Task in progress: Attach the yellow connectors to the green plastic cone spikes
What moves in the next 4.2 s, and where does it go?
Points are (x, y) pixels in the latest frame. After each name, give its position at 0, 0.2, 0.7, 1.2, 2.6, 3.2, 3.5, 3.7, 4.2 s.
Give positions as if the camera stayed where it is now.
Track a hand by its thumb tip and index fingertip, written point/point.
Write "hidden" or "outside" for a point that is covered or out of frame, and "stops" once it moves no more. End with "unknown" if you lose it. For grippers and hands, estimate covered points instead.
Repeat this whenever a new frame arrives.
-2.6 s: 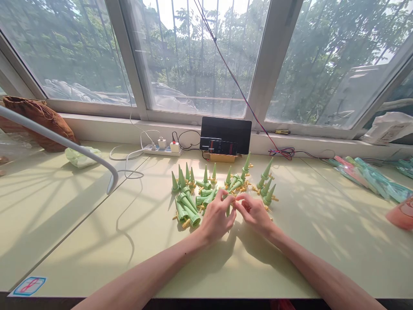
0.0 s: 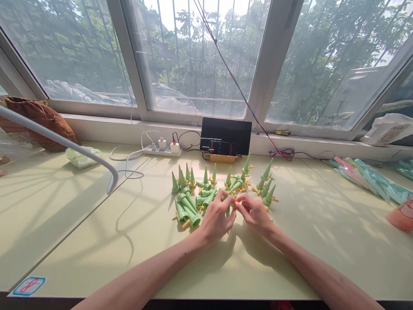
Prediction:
green plastic cone spike: (228, 212) (229, 212) (229, 212) (229, 211) (232, 205) (233, 201) (236, 199) (240, 200) (250, 192)
small yellow connector: (235, 204) (234, 204) (235, 204) (235, 205) (235, 198) (230, 195) (231, 193) (234, 193) hidden
left hand: (233, 209)/(236, 207) (233, 209)/(236, 207) (234, 209)/(237, 208) (233, 208)/(238, 200) (235, 204)/(232, 193) (232, 197)/(225, 190) (231, 198)/(226, 194) (232, 200)/(228, 196) (238, 214)/(240, 213)
right hand: (236, 204)/(237, 206) (237, 204)/(238, 207) (237, 204)/(238, 208) (238, 201)/(241, 211) (237, 200)/(233, 199) (235, 206)/(235, 197) (242, 203)/(240, 201) (245, 201)/(242, 200) (256, 191)/(252, 194)

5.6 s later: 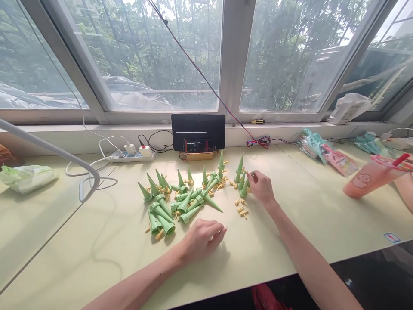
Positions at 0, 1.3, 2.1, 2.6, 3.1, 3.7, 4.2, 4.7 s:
left hand: (222, 229)/(215, 242) (226, 233)/(218, 245) (227, 233)/(219, 244) (227, 234)/(219, 245) (227, 234)/(218, 245) (226, 234)/(218, 246) (226, 234)/(217, 246) (216, 221)/(217, 227)
right hand: (248, 173)/(252, 181) (213, 183)/(215, 177) (214, 186)/(214, 180) (210, 184)/(209, 176) (213, 183)/(212, 181) (216, 182)/(214, 184) (220, 182)/(217, 183) (225, 183)/(221, 181)

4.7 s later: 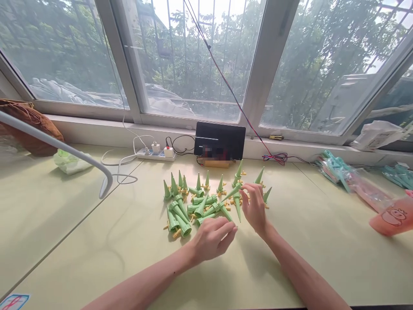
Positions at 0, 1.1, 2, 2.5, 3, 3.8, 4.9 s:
green plastic cone spike: (233, 192) (227, 212) (225, 222) (232, 237) (233, 239) (229, 226) (218, 214)
left hand: (232, 228)/(233, 235) (226, 205)/(227, 200) (226, 225)/(228, 217) (233, 239)/(238, 230) (234, 239)/(239, 234) (230, 227)/(234, 224) (217, 199)/(213, 201)
right hand: (243, 192)/(240, 190) (231, 208)/(227, 207) (233, 202)/(231, 206) (228, 215)/(228, 214) (228, 213)/(228, 215) (233, 203)/(232, 206) (236, 204)/(233, 201)

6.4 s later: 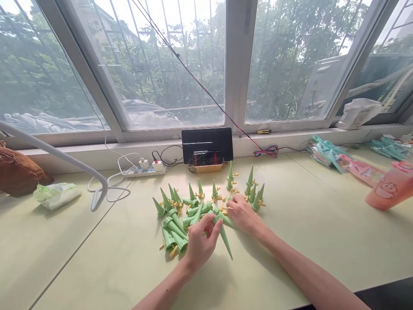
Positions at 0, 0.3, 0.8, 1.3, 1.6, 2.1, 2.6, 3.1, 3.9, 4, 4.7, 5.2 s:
green plastic cone spike: (223, 234) (225, 237) (228, 241) (226, 237) (218, 223) stops
small yellow connector: hidden hidden hidden (228, 206) (223, 207) (224, 210) stops
left hand: (220, 221)/(218, 224) (222, 225)/(220, 226) (224, 228)/(223, 229) (223, 225)/(222, 225) (216, 216)/(214, 214) stops

